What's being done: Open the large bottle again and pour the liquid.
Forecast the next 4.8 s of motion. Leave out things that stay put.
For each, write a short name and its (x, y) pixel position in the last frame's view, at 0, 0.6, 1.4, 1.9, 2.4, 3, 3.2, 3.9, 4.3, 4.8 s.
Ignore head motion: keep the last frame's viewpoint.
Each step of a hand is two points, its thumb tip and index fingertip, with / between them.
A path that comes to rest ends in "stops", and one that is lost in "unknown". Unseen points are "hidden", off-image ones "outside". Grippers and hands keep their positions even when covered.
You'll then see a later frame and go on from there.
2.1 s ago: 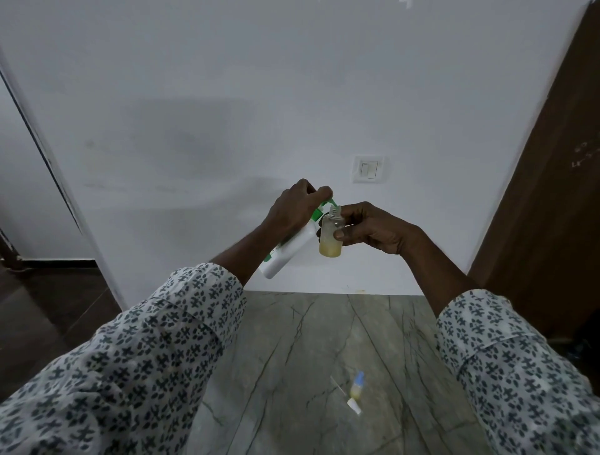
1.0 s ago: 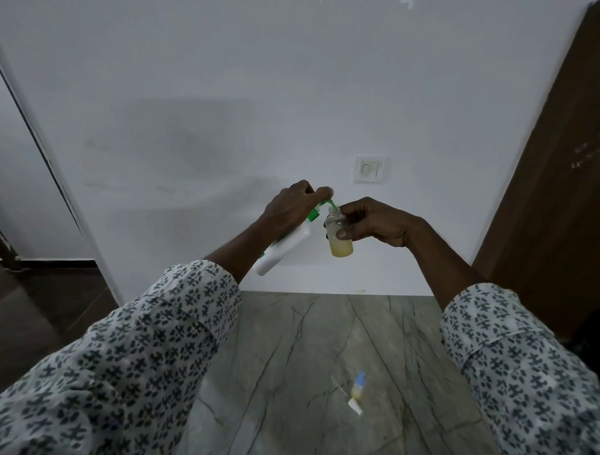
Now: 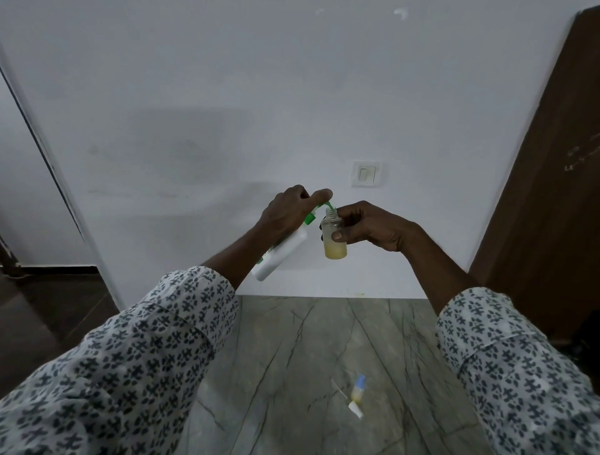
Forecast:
left hand: (328, 190)/(310, 209) (330, 191)/(314, 201) (340, 185)/(321, 201) (336, 189)/(318, 203) (327, 198)/(314, 206) (326, 198)/(311, 207) (325, 199)/(313, 208) (326, 199)/(314, 207) (331, 191)/(313, 205) (326, 195)/(316, 209)

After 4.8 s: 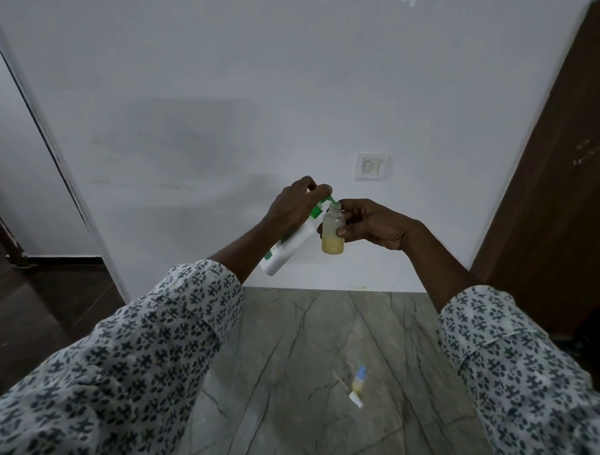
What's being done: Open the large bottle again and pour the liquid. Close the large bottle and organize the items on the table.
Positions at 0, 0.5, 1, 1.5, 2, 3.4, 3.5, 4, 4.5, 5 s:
large white bottle with green pump: (294, 240) (295, 242) (287, 341) (287, 388) (282, 383) (282, 373) stops
small clear bottle of yellow liquid: (333, 232) (331, 243) (328, 326) (332, 401) (322, 411) (309, 405) (309, 406) (302, 379) (303, 367) (318, 371)
white spray cap with dip tube: (355, 399) (355, 399) (355, 399) (355, 399) (355, 399) (355, 397) (353, 399) (361, 371) (358, 356) (341, 358)
left hand: (330, 186)/(319, 201) (308, 183)/(317, 207) (290, 297)/(299, 320) (286, 349)/(290, 369) (283, 347)/(298, 361) (320, 417)/(310, 400) (321, 418)/(310, 401) (312, 391)/(303, 373) (312, 377)/(306, 356) (328, 385)/(321, 358)
right hand: (337, 235)/(329, 221) (335, 245)/(320, 229) (330, 331)/(327, 314) (331, 411)/(334, 391) (322, 423)/(325, 403) (352, 407)/(362, 397) (352, 412)/(359, 400) (364, 386)/(363, 367) (366, 364)/(360, 349) (341, 364)/(340, 350)

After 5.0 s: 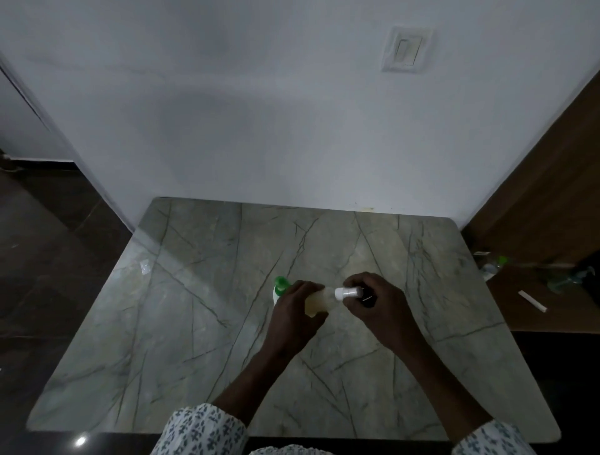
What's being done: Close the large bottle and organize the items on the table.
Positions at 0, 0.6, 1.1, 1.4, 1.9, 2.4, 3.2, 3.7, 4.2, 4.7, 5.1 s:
small clear bottle of yellow liquid: (319, 301) (323, 301) (324, 307) (321, 306) (322, 307) (320, 303) (327, 312) (335, 318) (317, 308) stops
white spray cap with dip tube: (347, 294) (350, 287) (347, 297) (347, 292) (348, 293) (341, 286) (342, 295) (339, 309) (321, 299) stops
left hand: (329, 316)/(323, 289) (333, 315)/(327, 287) (334, 320)/(327, 292) (333, 318)/(325, 291) (334, 319)/(327, 293) (332, 316)/(323, 291) (338, 328)/(328, 307) (294, 337)/(273, 318) (290, 323)/(266, 294) (297, 311)/(277, 285) (292, 303)/(278, 292)
right hand: (346, 298)/(346, 284) (337, 282)/(357, 297) (334, 287)/(354, 302) (335, 296)/(349, 300) (336, 291)/(356, 303) (341, 297)/(348, 297) (331, 303)/(338, 299) (335, 318)/(338, 311) (318, 307)/(320, 298) (315, 305)/(319, 297) (326, 319)/(337, 306)

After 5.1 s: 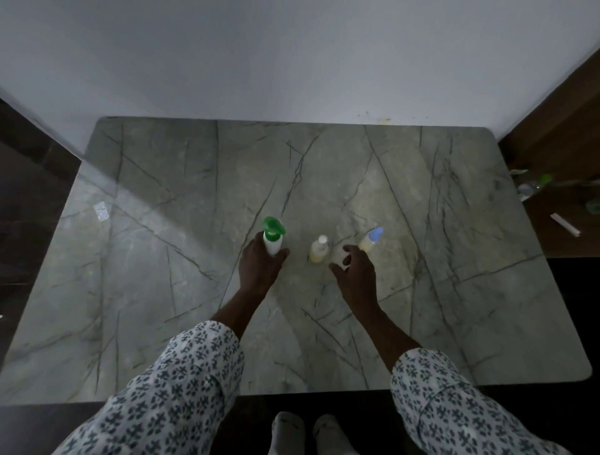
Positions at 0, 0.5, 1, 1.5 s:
large white bottle with green pump: (273, 240) (269, 233) stops
small clear bottle of yellow liquid: (319, 251) (318, 250) (317, 238) (317, 239)
white spray cap with dip tube: (322, 240) (321, 240) (320, 228) (321, 228)
left hand: (289, 250)/(271, 236) (284, 245)/(271, 236) (285, 241)/(272, 231) (283, 259)/(252, 233)
right hand: (332, 265)/(345, 249) (309, 260)/(322, 243) (309, 249)/(321, 234) (352, 251)/(377, 234)

